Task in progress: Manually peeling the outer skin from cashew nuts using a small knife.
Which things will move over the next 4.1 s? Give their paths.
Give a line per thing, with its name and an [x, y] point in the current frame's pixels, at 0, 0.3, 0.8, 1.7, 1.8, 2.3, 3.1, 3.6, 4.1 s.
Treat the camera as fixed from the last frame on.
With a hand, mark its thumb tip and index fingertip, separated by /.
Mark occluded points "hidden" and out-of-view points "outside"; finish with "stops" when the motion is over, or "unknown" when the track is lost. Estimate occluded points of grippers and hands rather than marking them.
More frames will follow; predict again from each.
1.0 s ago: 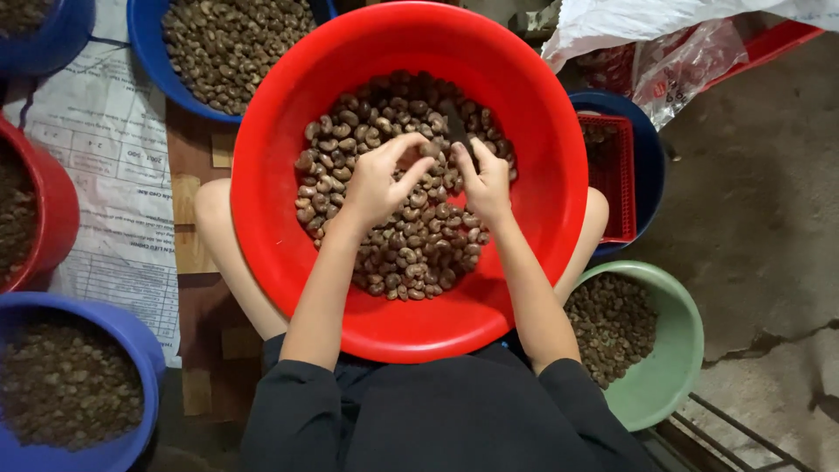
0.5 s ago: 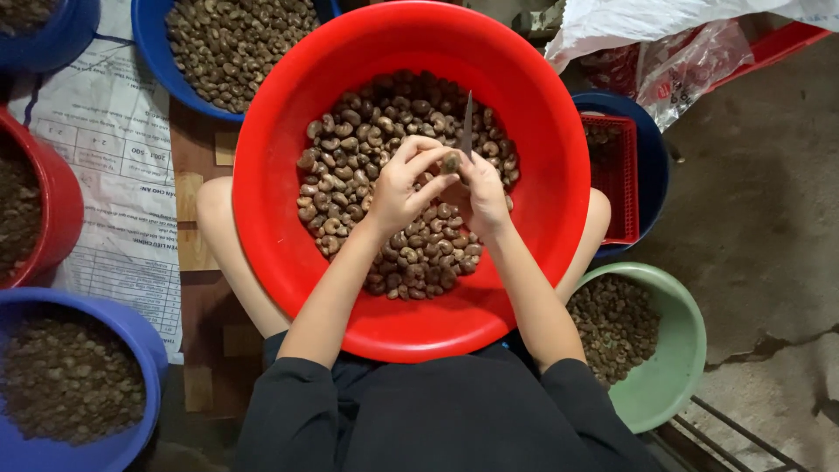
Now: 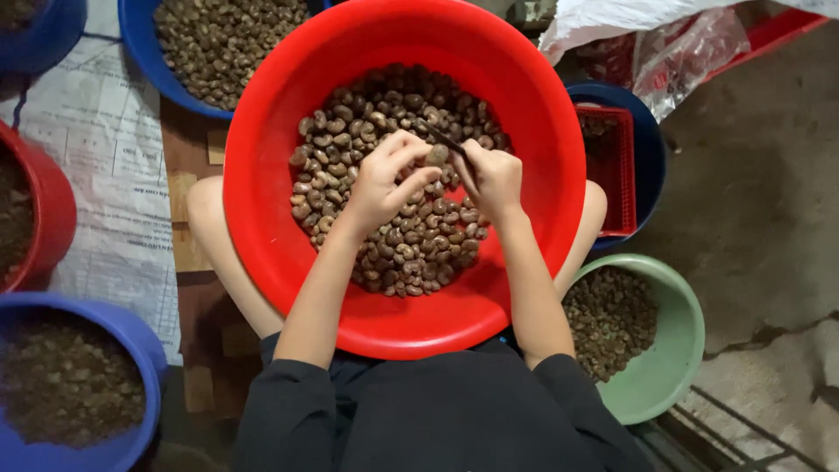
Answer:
small dark-bladed knife: [450, 143] [474, 135] [643, 173] [586, 143] [576, 149] [649, 165] [492, 119] [493, 129] [453, 147]
brown cashew nut: hidden hidden hidden hidden hidden hidden [443, 146] [436, 138] [412, 135]
left hand: [438, 167]/[438, 154] [457, 186]/[450, 170] [455, 179]/[447, 168] [447, 188]/[444, 181] [461, 201]/[463, 194] [472, 224]/[471, 220] [447, 162]/[443, 132] [435, 153]/[435, 134] [417, 145]/[412, 124]
right hand: [455, 153]/[464, 163] [446, 162]/[456, 156] [622, 166]/[610, 181] [573, 148]/[577, 152] [565, 150]/[572, 146] [608, 161]/[620, 179] [455, 145]/[481, 157] [458, 151]/[472, 153] [457, 154]/[461, 153]

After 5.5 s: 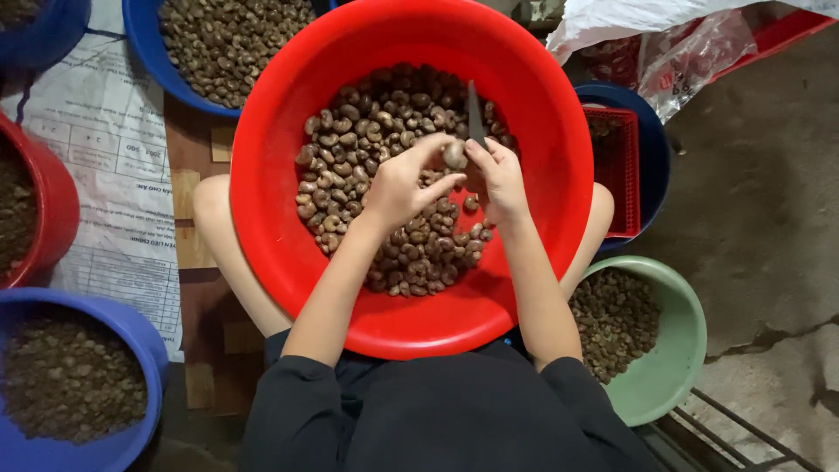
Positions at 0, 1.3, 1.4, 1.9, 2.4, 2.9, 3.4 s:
brown cashew nut: [455, 156] [435, 126] [432, 128] [435, 132] [453, 162] [429, 129] [435, 146]
left hand: [461, 178]/[457, 139] [428, 141]/[437, 129] [426, 142]/[435, 130] [428, 147]/[439, 139] [451, 176]/[455, 153] [429, 143]/[428, 120] [436, 162]/[439, 136]
right hand: [468, 142]/[465, 146] [472, 151]/[480, 149] [471, 146]/[483, 153] [475, 145]/[485, 152] [460, 150]/[466, 158] stops

